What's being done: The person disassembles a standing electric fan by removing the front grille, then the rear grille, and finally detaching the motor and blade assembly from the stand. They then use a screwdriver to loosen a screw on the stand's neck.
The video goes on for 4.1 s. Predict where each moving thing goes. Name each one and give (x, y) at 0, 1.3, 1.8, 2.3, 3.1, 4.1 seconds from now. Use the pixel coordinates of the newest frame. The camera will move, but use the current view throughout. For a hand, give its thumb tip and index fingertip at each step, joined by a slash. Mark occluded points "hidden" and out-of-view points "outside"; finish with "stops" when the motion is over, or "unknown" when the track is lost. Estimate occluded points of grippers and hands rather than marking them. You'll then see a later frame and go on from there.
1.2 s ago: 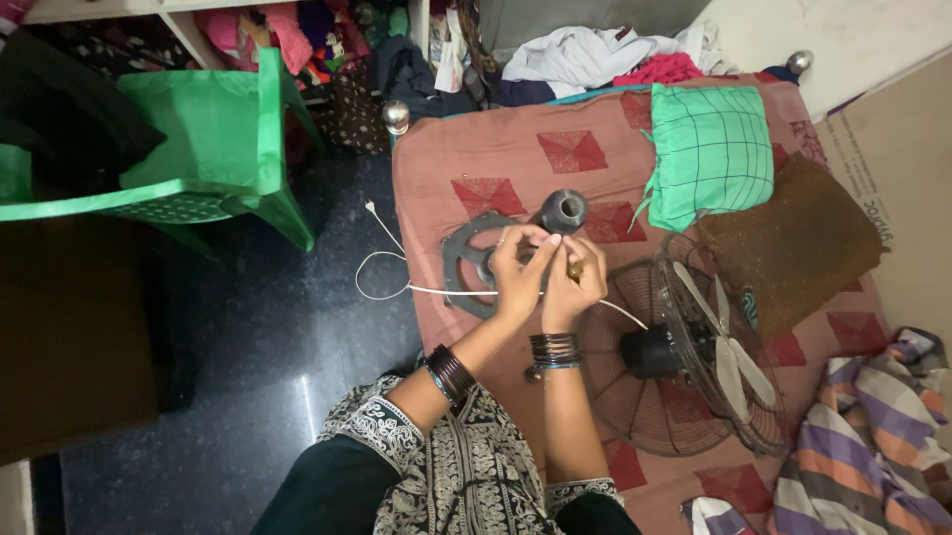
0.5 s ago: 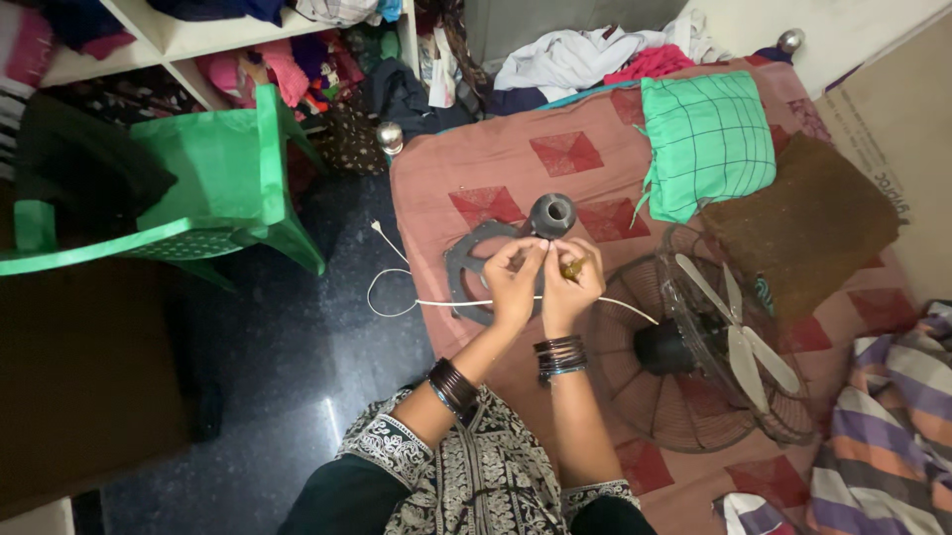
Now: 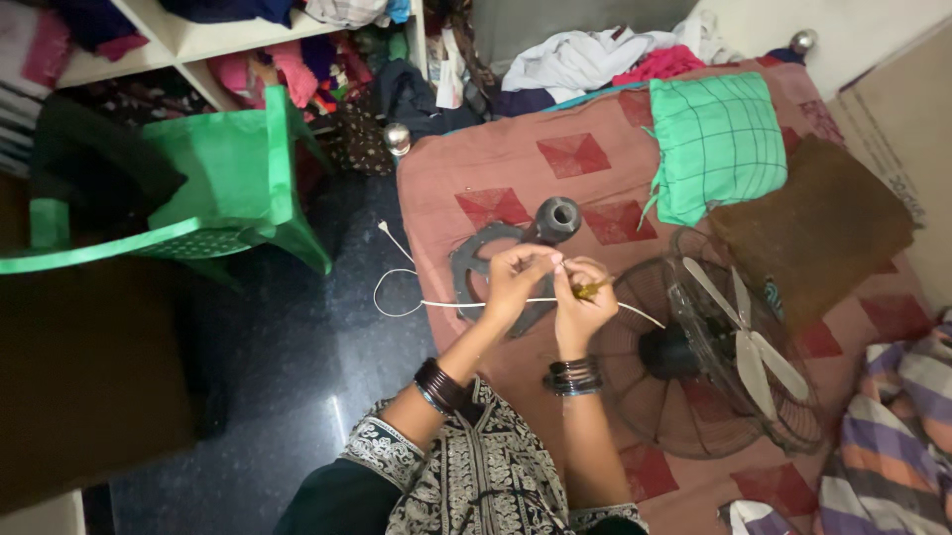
yellow screwdriver: (589, 288) (496, 240) (491, 236) (523, 201) (615, 246) (564, 277)
black fan stand with grey base: (524, 248) (524, 248) (524, 248) (562, 254) (549, 227) (563, 263)
left hand: (551, 261)/(556, 255) (454, 191)/(450, 196) (458, 181)/(462, 181) (505, 204)/(514, 208) (582, 209)/(567, 181) (606, 251)/(613, 235)
right hand: (559, 269)/(570, 267) (486, 254)/(487, 240) (486, 250)/(483, 237) (517, 202)/(525, 176) (596, 260)/(601, 241) (523, 260)/(562, 250)

